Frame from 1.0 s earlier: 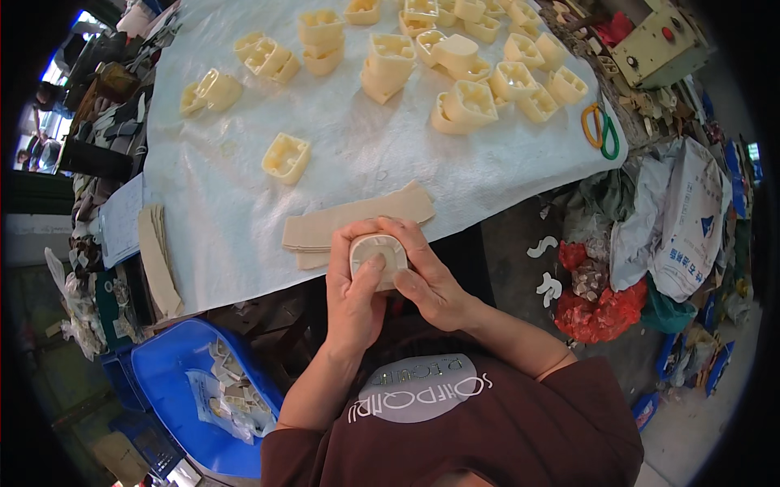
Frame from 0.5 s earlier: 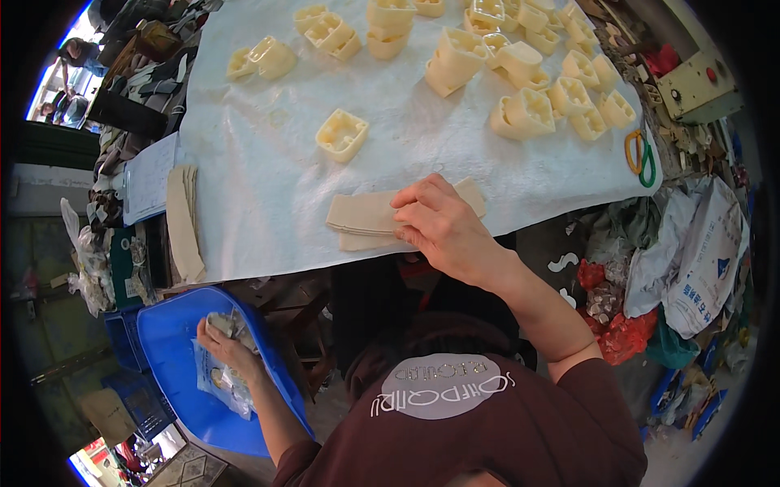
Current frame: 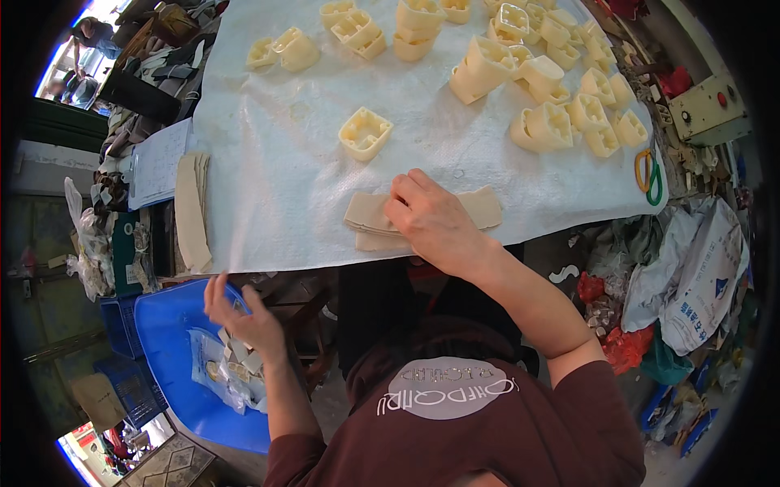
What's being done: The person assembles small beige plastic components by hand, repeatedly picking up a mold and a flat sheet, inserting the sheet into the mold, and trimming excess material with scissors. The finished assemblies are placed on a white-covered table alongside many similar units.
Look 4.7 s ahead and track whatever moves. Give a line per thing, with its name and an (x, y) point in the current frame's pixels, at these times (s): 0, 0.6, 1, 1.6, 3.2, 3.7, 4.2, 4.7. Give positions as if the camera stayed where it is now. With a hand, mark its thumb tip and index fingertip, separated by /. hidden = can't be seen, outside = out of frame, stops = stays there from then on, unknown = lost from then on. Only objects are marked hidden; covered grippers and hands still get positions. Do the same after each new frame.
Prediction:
cream hollow plastic mold: (364, 134) (364, 134) (364, 134) (361, 127) (423, 285) (428, 287) (431, 278) (436, 274)
beige fabric strip: (380, 211) (395, 207) (487, 179) (601, 204) (470, 295) (472, 293) (484, 277) (484, 274)
left hand: (248, 291)/(225, 275) (390, 243)/(389, 232) (389, 245)/(393, 232) (379, 159)/(390, 127) (434, 304)/(434, 279) (440, 305)/(440, 280) (450, 308)/(441, 281) (451, 317)/(437, 293)
right hand: (409, 220)/(404, 214) (411, 216)/(405, 204) (497, 155)/(489, 149) (628, 195)/(618, 181) (460, 307)/(471, 291) (465, 297)/(475, 289) (470, 293)/(491, 259) (449, 324)/(451, 246)

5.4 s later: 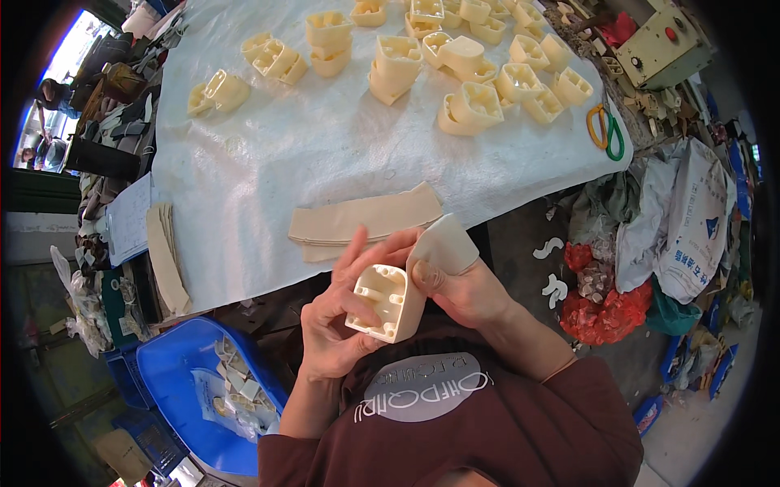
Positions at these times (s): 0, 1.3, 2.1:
cream hollow plastic mold: (385, 302) (393, 298) (387, 279)
beige fabric strip: (436, 256) (430, 265) (406, 260)
left hand: (399, 348)/(374, 323) (412, 335)/(382, 293) (421, 300)/(361, 240)
right hand: (417, 267)/(396, 250) (422, 270)/(417, 249) (415, 289)/(427, 271)

